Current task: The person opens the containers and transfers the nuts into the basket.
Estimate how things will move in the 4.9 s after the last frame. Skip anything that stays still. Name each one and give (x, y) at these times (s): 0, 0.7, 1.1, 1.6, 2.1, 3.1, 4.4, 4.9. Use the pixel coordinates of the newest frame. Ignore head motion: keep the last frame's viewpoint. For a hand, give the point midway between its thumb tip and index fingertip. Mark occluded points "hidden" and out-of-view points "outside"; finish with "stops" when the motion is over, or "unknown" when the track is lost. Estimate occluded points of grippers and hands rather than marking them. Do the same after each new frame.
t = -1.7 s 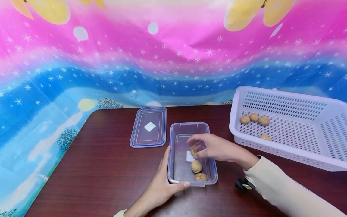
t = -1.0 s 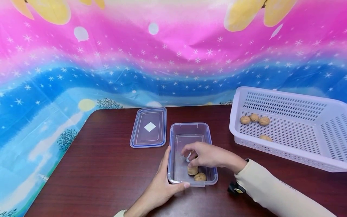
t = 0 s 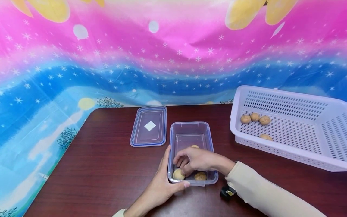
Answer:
pale cracked walnut: (179, 174) (178, 174) (178, 174) (178, 173) (183, 162) (243, 107) hidden hidden
right hand: (181, 172) (180, 176) (180, 177) (179, 176) (184, 164) (246, 106) unknown

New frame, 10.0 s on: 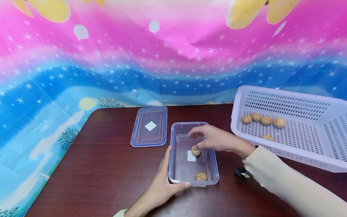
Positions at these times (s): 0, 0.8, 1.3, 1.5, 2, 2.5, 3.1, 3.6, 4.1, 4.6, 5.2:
round tan walnut: (196, 151) (191, 154) (186, 159) (183, 159) (179, 157) (178, 156) (179, 153) (182, 149) (193, 139) (216, 123) (246, 112)
right hand: (192, 144) (188, 153) (185, 159) (184, 159) (180, 159) (180, 158) (179, 156) (182, 151) (192, 140) (214, 123) (244, 112)

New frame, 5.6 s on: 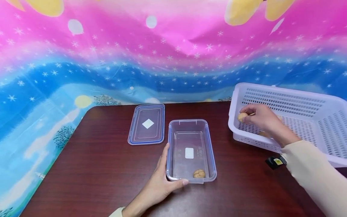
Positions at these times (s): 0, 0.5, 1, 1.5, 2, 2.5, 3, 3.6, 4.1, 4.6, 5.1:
round tan walnut: (243, 118) (242, 124) (242, 127) (243, 128) stops
right hand: (243, 117) (243, 123) (246, 127) (247, 124) (244, 118) (243, 115) (242, 119) (221, 128) (205, 138) (197, 150) (196, 162)

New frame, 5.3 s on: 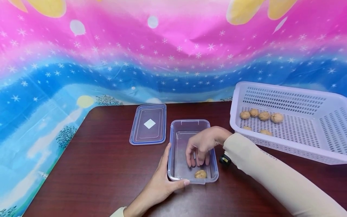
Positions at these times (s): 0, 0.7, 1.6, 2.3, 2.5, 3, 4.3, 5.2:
wrinkled brown walnut: (201, 174) (201, 174) (196, 175) (194, 173) (194, 173) (193, 169) (243, 114) (265, 108)
right hand: (198, 166) (199, 171) (197, 174) (195, 176) (194, 175) (195, 172) (244, 114) (269, 107)

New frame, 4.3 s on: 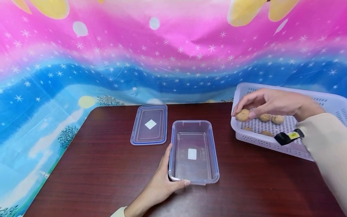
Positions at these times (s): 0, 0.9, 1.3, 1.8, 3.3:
wrinkled brown walnut: (243, 115) (266, 109) (267, 116) (269, 122) (269, 129)
right hand: (245, 114) (269, 108) (272, 114) (273, 120) (277, 112)

